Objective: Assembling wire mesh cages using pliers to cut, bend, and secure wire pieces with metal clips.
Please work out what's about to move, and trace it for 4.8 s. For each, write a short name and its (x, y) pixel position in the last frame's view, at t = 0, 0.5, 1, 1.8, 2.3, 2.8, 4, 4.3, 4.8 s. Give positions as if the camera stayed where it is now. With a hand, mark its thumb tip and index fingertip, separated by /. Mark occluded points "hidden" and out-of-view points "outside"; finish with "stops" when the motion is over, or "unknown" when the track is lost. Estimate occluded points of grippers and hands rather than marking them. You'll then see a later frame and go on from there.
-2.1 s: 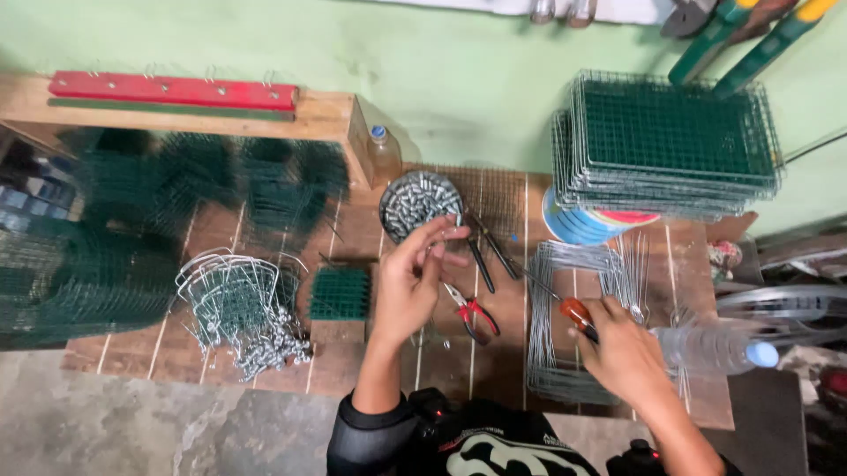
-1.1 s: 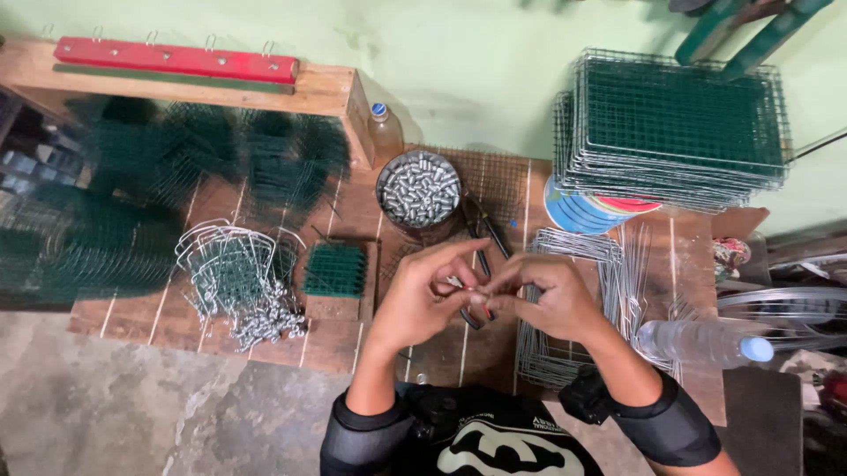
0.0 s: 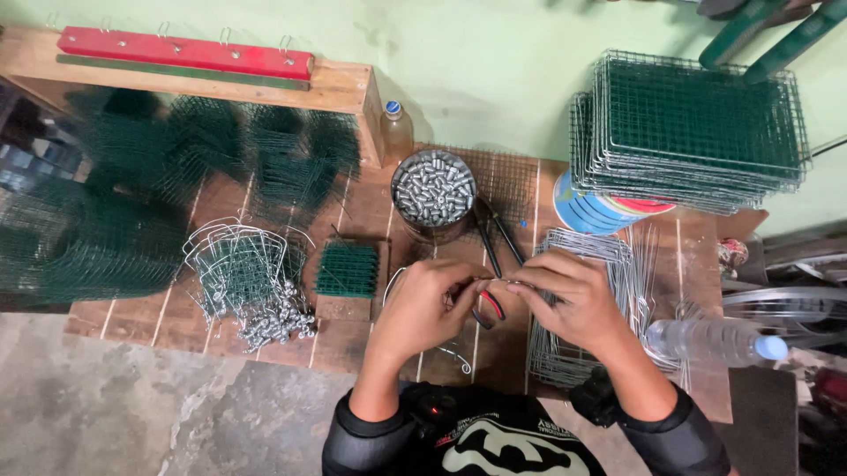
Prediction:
small mesh panel with bent wire frame: (434, 317) (424, 299) (415, 296) (411, 303) (429, 281) (444, 281) (403, 282) (394, 279) (391, 275)
left hand: (481, 286)/(486, 276) (468, 268)/(469, 262) (455, 264)/(463, 253) (445, 283)/(465, 267) (435, 274)/(438, 229) (446, 278)/(437, 224) (368, 245)/(368, 230) (361, 246)/(363, 230) (367, 244)/(372, 230)
right hand: (516, 286)/(516, 274) (501, 269)/(503, 264) (493, 273)/(495, 260) (495, 284)/(486, 275) (476, 275)/(484, 240) (472, 284)/(502, 233) (452, 207)/(449, 200) (449, 217)/(437, 193) (448, 186)/(443, 182)

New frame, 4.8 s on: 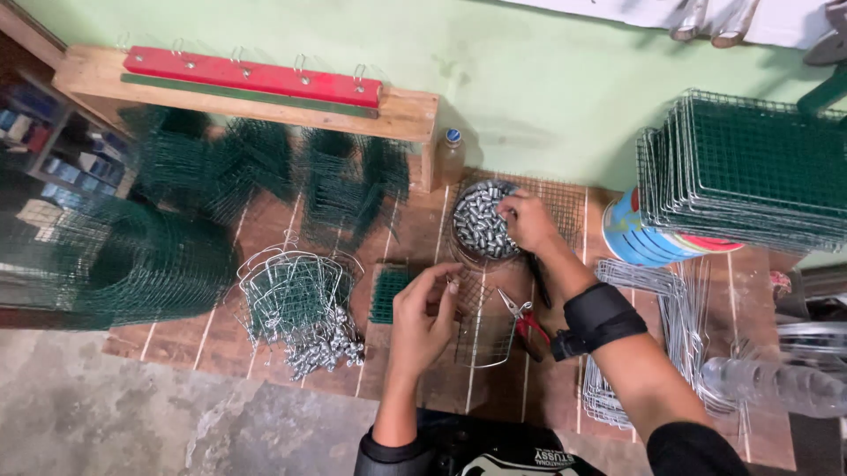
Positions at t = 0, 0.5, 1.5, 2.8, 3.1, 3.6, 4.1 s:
small mesh panel with bent wire frame: (480, 317) (485, 310) (486, 304) (482, 300) stops
left hand: (455, 284)/(460, 269) (459, 276)/(460, 255) (468, 269)/(464, 240) stops
right hand: (503, 214)/(499, 210) (498, 248)/(492, 238) (503, 247)/(501, 229) (510, 259)/(487, 242) (511, 260)/(492, 252) (492, 261)/(493, 249) (504, 228)/(506, 225)

